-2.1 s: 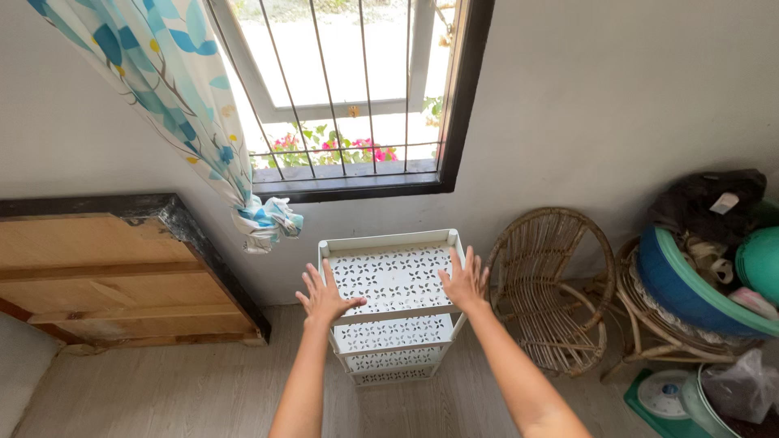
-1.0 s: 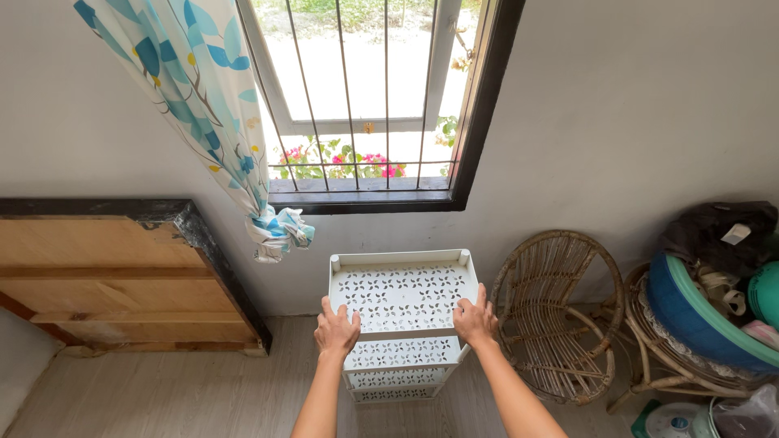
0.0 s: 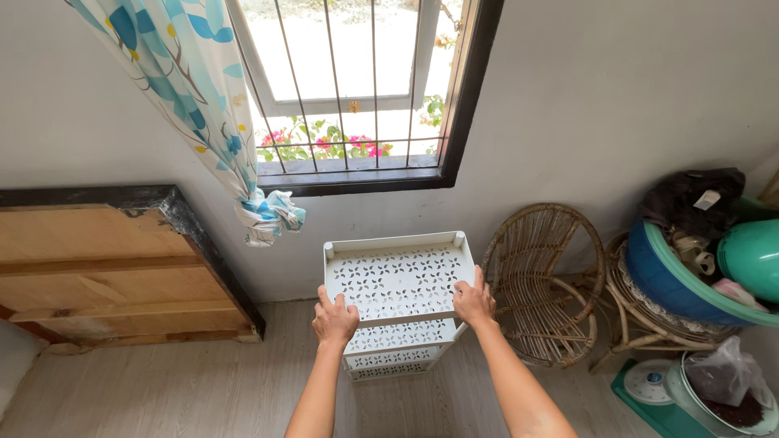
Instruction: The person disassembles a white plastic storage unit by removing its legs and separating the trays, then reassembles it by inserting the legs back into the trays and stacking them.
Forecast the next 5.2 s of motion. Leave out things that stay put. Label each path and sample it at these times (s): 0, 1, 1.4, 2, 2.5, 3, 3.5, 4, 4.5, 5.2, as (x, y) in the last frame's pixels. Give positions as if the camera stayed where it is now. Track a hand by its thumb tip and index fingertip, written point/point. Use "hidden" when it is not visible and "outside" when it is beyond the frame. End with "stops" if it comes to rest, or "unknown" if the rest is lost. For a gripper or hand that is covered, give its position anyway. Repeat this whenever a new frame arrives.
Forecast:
white perforated plastic tray: (399, 280) (403, 271) (405, 266) (395, 248) (390, 247) (383, 243) (382, 244) (392, 239) (404, 258) (400, 261)
white plastic storage rack: (397, 347) (397, 347) (397, 347) (378, 313) (379, 317) (383, 316) (385, 319) (390, 312) (457, 315) (457, 315)
white plastic tube leg: (460, 331) hidden hidden hidden hidden hidden hidden (465, 295) hidden hidden
left hand: (349, 307)/(341, 298) (474, 317)/(458, 300) (475, 289)/(464, 292) (459, 288)/(443, 283) (461, 260)/(446, 272) (456, 255)/(439, 269) (455, 250)/(440, 266) (464, 251)/(447, 268) (458, 316)/(443, 310) (482, 254)/(472, 257)
right hand: (459, 293)/(455, 286) (458, 309)/(455, 296) (463, 279)/(461, 279) (447, 302)/(446, 296) (434, 277)/(434, 285) (430, 278)/(430, 285) (432, 290)/(434, 290) (449, 290)/(454, 299) (471, 311)/(466, 303) (458, 258)/(451, 261)

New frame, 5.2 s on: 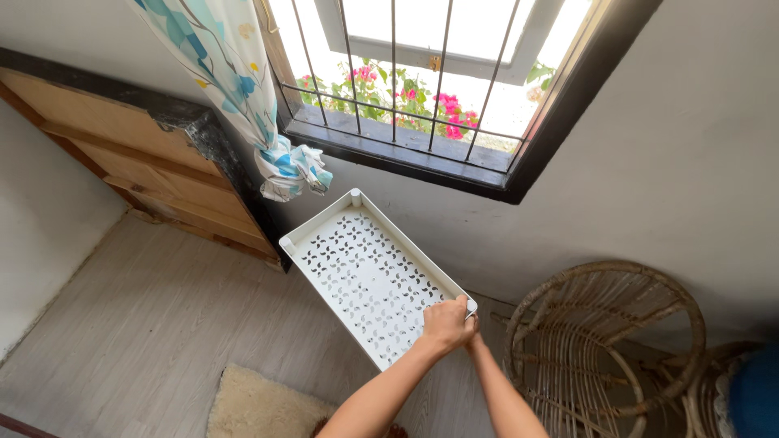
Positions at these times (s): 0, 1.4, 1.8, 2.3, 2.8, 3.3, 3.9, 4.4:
white perforated plastic tray: (371, 277) (343, 301) (347, 297) (361, 310) (378, 282) (387, 298) stops
white plastic storage rack: (416, 365) (416, 365) (416, 365) (416, 365) (416, 365) (416, 365) (333, 340) (369, 359)
left hand: (474, 315)/(461, 311) (451, 304)/(435, 298) (458, 296)/(443, 299) (477, 282)/(464, 287) (493, 268)/(470, 270) (300, 307)/(301, 276) (328, 297)/(329, 297) (324, 298)/(318, 299)
right hand: (454, 299)/(446, 298) (417, 309)/(414, 302) (434, 294)/(423, 293) (452, 286)/(444, 278) (467, 297)/(477, 281) (361, 318)/(373, 294) (323, 313)/(321, 308) (317, 315)/(315, 302)

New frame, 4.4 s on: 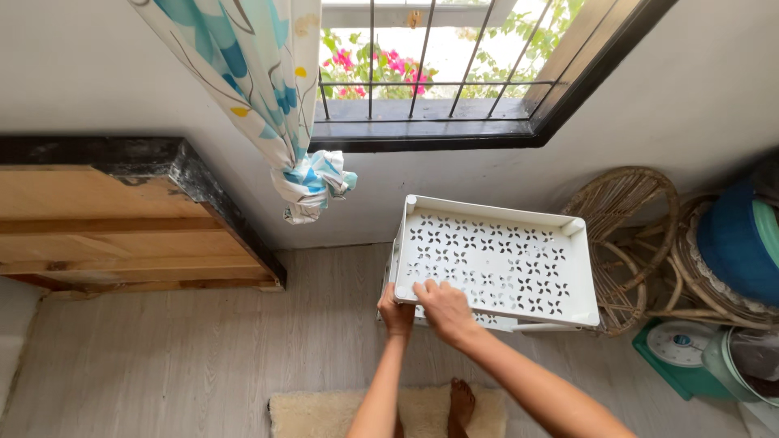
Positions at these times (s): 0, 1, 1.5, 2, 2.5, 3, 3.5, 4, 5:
white perforated plastic tray: (494, 263) (505, 266) (505, 269) (519, 259) (520, 264) (515, 240) (504, 252) (508, 243) (520, 256)
white plastic storage rack: (481, 322) (399, 278) (407, 287) (415, 295) (410, 293) (415, 264) (501, 312) (440, 311) (503, 322)
left hand: (411, 288)/(404, 292) (410, 325)/(418, 299) (415, 232)/(414, 230) (434, 237)/(429, 242) (435, 235)/(433, 239) (400, 282)/(410, 256) (428, 291)/(417, 292) (426, 286)/(424, 293) (443, 318)/(435, 298)
right hand: (429, 305)/(421, 295) (447, 325)/(447, 310) (444, 227)/(426, 223) (452, 221)/(442, 224) (452, 219)/(445, 225) (456, 201)/(453, 187) (444, 301)/(438, 293) (441, 297)/(437, 291) (408, 307)/(404, 293)

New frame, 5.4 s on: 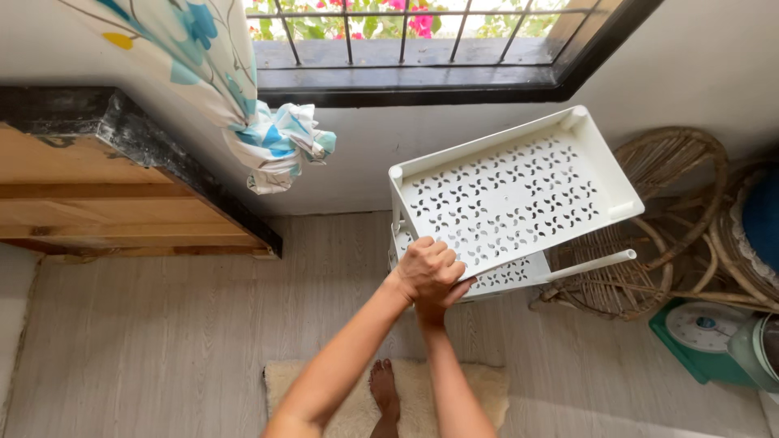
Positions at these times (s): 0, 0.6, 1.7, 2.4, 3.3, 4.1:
white perforated plastic tray: (511, 195) (517, 195) (541, 261) (546, 257) (539, 295) (537, 322)
white plastic storage rack: (493, 277) (502, 281) (436, 313) (443, 315) (428, 315) (394, 289)
white plastic tube leg: hidden (431, 304) (344, 290) stops
left hand: (471, 278)/(445, 275) (482, 284)/(453, 279) (438, 244)/(440, 240) (443, 243)/(442, 244) (443, 253)/(443, 254) (440, 234)/(439, 240)
right hand: (460, 276)/(438, 261) (409, 298)/(413, 288) (433, 287)/(446, 295) (443, 289)/(457, 294) (484, 253)/(483, 227) (473, 264)/(496, 261)

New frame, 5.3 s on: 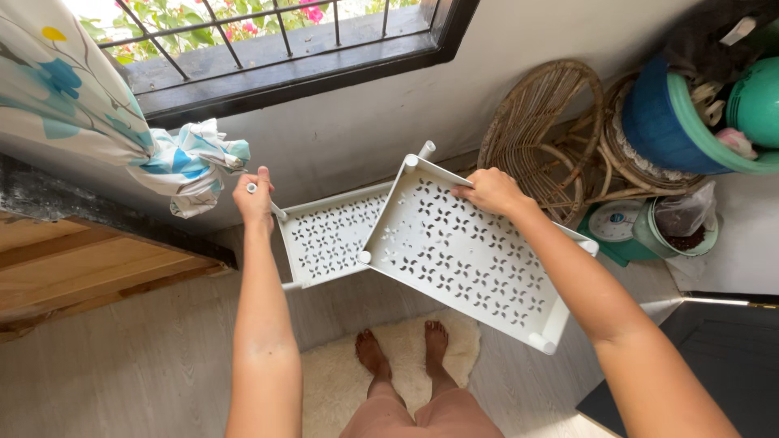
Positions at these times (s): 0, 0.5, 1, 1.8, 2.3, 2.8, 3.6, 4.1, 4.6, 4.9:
white perforated plastic tray: (475, 253) (472, 231) (593, 221) (565, 246) (541, 249) (540, 219) (523, 211) stops
round rattan chair: (542, 140) (542, 140) (542, 140) (550, 174) (560, 167) (569, 161) stops
left hand: (264, 165)/(264, 181) (396, 267)/(365, 220) (532, 275)/(499, 226) (485, 160)/(491, 143) unknown
right hand: (451, 194)/(467, 197) (426, 191)/(431, 184) (658, 196)/(644, 170) (612, 294)/(608, 293) (588, 292)/(586, 292) (544, 277)/(538, 275) (494, 257)/(501, 242) (414, 243)/(418, 256) (420, 263)/(433, 262) (425, 258)/(435, 242)

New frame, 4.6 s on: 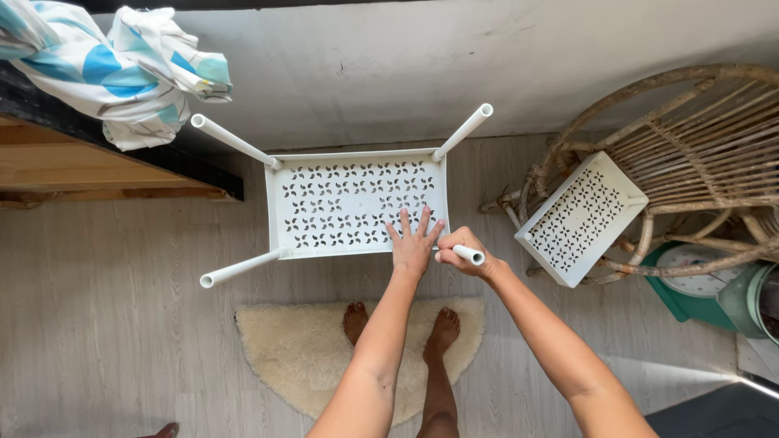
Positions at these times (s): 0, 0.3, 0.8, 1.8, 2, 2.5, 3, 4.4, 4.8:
white plastic tube leg: (460, 253) (466, 251) (517, 187) (603, 246) (603, 228) (587, 232) stops
white plastic tube leg: (243, 266) (243, 266) (243, 266) (243, 266) (243, 266) (243, 266) (243, 266) (212, 274) (232, 268)
left hand: (423, 249)/(441, 220) (418, 245)/(437, 219) (407, 245)/(432, 221) (490, 297)/(517, 269) (484, 302)/(508, 272) (403, 294)/(399, 259) (277, 282)/(254, 260) (272, 243)/(273, 228) (272, 245)/(269, 225)
right hand: (439, 252)/(454, 254) (446, 253)/(464, 238) (509, 210)/(520, 217) (585, 277)/(578, 251) (581, 285)/(579, 242) (531, 277)/(535, 235) (325, 241)/(321, 204) (181, 275)/(205, 278) (210, 274)/(230, 283)

